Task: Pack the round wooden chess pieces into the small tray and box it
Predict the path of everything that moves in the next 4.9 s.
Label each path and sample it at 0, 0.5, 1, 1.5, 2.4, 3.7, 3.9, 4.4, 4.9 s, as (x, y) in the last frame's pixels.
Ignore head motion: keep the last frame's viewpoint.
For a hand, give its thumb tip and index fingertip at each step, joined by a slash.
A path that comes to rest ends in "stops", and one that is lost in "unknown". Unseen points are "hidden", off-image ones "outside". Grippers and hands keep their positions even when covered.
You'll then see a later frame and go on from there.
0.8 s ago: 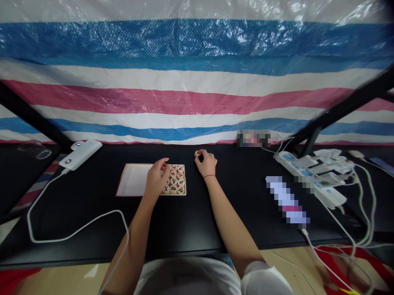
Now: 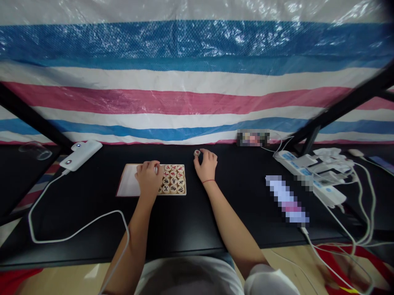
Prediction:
round wooden chess piece: hidden hidden hidden (185, 161) (202, 156) hidden hidden hidden hidden
round wooden chess piece: hidden hidden (173, 164) (170, 162) (178, 168) (202, 154) stops
left hand: (158, 167)/(159, 164) (168, 168)/(166, 170) (173, 165)/(171, 163) (170, 162)/(168, 160) (178, 171)/(179, 164) (178, 171)/(176, 157) (174, 169)/(175, 163) (172, 167)/(170, 171) (174, 166)/(173, 164)
right hand: (197, 157)/(199, 151) (183, 166)/(182, 167) (178, 171)/(179, 162) (186, 164)/(187, 159) (181, 167)/(181, 164) (202, 157)/(203, 154) (201, 156)/(202, 153) (187, 165)/(187, 168) (184, 169)/(182, 161)

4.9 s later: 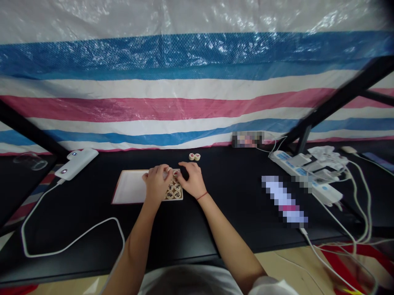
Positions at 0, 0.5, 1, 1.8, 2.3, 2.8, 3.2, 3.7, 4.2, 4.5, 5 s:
round wooden chess piece: hidden (196, 157) (209, 158) hidden hidden hidden hidden hidden hidden hidden hidden
round wooden chess piece: (169, 170) (166, 167) (168, 167) (206, 156) (208, 157) (203, 157) stops
round wooden chess piece: hidden hidden hidden hidden hidden hidden hidden hidden hidden (191, 161) (207, 161)
left hand: (170, 170)/(169, 169) (167, 168)/(166, 163) (171, 170)/(168, 162) (176, 174)/(176, 166) (175, 174)/(177, 170) (172, 174)/(175, 171) (172, 174)/(175, 171) (176, 173)/(174, 174) (175, 171)/(173, 166) (170, 170)/(168, 167) (173, 172)/(170, 165)
right hand: (180, 173)/(177, 165) (195, 162)/(194, 158) (206, 158)/(205, 157) (206, 157)/(206, 156) (208, 160)/(208, 157) (203, 160)/(205, 157) (205, 159)/(206, 156) (183, 171)/(180, 173) (178, 176)/(175, 166) (192, 165)/(191, 159) (200, 160)/(201, 158)

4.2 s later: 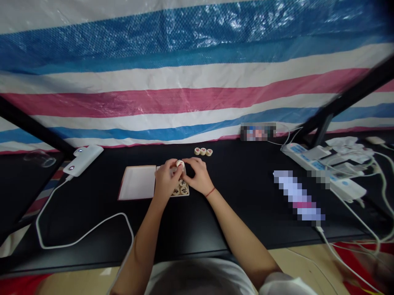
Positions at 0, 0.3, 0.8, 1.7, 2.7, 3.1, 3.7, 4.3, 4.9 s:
round wooden chess piece: hidden (197, 157) (214, 156) hidden hidden hidden hidden hidden hidden
round wooden chess piece: (180, 163) (175, 163) (176, 164) (216, 152) stops
left hand: (181, 166)/(178, 162) (176, 165)/(173, 163) (178, 168)/(175, 160) (181, 171)/(182, 163) (168, 169)/(169, 171) (161, 169)/(162, 170) (160, 176)/(161, 177) (164, 182)/(165, 182) (177, 168)/(175, 169)
right hand: (183, 172)/(181, 162) (198, 160)/(197, 155) (206, 154)/(207, 153) (215, 157)/(217, 153) (207, 156)/(205, 154) (182, 167)/(181, 171) (182, 167)/(181, 170) (183, 167)/(181, 170) (177, 176)/(175, 170)

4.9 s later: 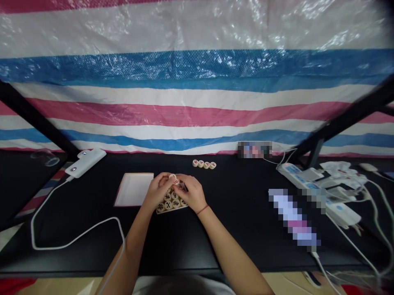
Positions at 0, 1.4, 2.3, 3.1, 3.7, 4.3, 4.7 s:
round wooden chess piece: (174, 178) (195, 168) stops
left hand: (175, 177)/(174, 178) (177, 182)/(179, 171) (164, 182)/(164, 184) (167, 185)/(166, 188) (167, 187)/(169, 187) (167, 188)/(168, 189) (171, 182)/(171, 178)
right hand: (175, 185)/(173, 179) (196, 170)/(196, 169) (181, 179)/(178, 180) (181, 177)/(180, 186) (181, 176)/(180, 186) (180, 177)/(180, 187) (174, 186)/(175, 176)

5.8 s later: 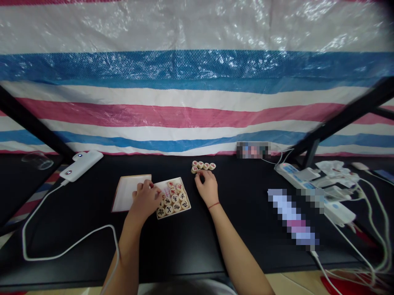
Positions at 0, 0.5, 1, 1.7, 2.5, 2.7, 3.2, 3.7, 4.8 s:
round wooden chess piece: hidden hidden (187, 173) (200, 170) stops
left hand: (160, 193)/(160, 195) (163, 191)/(164, 193) (172, 181)/(173, 180) (168, 186)/(173, 182) (167, 186)/(172, 188) (162, 188)/(167, 186) (166, 187)/(167, 188) (172, 189)/(171, 192) (172, 180)/(170, 173)
right hand: (198, 175)/(196, 173) (193, 177)/(189, 177) (190, 177)/(188, 175) (198, 175)/(194, 173) (187, 181)/(183, 181) (188, 180)/(184, 180) (189, 180)/(184, 179) (187, 180)/(183, 180) (208, 173)/(208, 170)

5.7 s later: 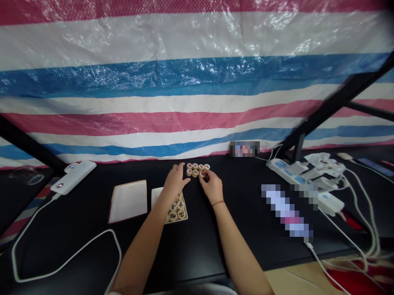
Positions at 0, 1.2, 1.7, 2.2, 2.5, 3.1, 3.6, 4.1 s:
round wooden chess piece: hidden hidden hidden (184, 180) (210, 173) (207, 176) hidden hidden
round wooden chess piece: hidden hidden hidden (174, 184) (171, 183) (177, 186) (207, 173) (208, 173)
left hand: (187, 178)/(184, 164) (174, 189)/(173, 195) (179, 195)/(178, 197) (174, 185)/(172, 185) (172, 186)/(172, 180) (174, 192)/(177, 184) stops
right hand: (202, 176)/(202, 174) (179, 184)/(178, 193) (180, 185)/(178, 190) (183, 183)/(182, 175) (208, 173)/(209, 169) (173, 192)/(174, 184) (205, 174)/(208, 171) (208, 176)/(208, 172)

